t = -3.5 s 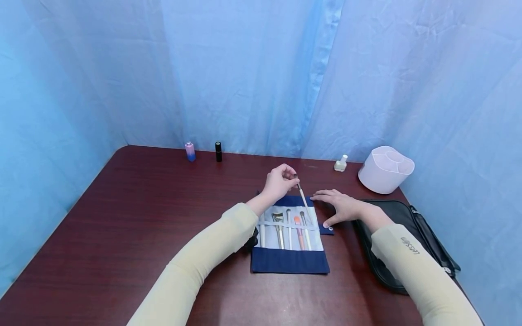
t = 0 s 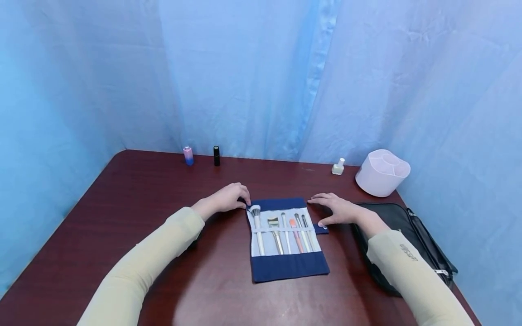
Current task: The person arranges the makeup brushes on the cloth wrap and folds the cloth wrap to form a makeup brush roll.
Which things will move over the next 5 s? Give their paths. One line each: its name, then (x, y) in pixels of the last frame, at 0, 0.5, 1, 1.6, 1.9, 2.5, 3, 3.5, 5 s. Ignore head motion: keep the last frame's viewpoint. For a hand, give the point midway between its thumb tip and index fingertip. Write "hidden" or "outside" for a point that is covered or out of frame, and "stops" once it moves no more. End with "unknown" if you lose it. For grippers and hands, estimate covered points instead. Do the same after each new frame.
navy blue cloth brush wrap: (285, 239) (280, 238) (273, 239) (269, 236) (265, 233) (259, 227) (255, 225) (255, 225) (255, 217)
left hand: (253, 205) (243, 213) (237, 216) (237, 212) (235, 218) (229, 226) (227, 229) (226, 228) (225, 214)
right hand: (316, 212) (308, 217) (298, 242) (295, 234) (293, 229) (290, 216) (285, 210) (282, 211) (289, 224)

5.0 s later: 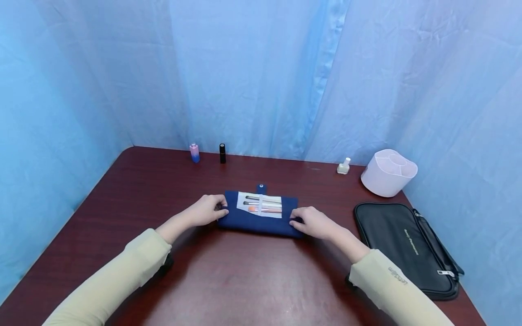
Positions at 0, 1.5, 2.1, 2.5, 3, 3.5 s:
navy blue cloth brush wrap: (260, 215) (259, 210) (260, 202) (260, 201) (261, 203) (263, 206)
left hand: (231, 211) (235, 217) (236, 194) (237, 191) (239, 195) (243, 202)
right hand: (294, 222) (291, 218) (291, 199) (289, 196) (289, 197) (291, 201)

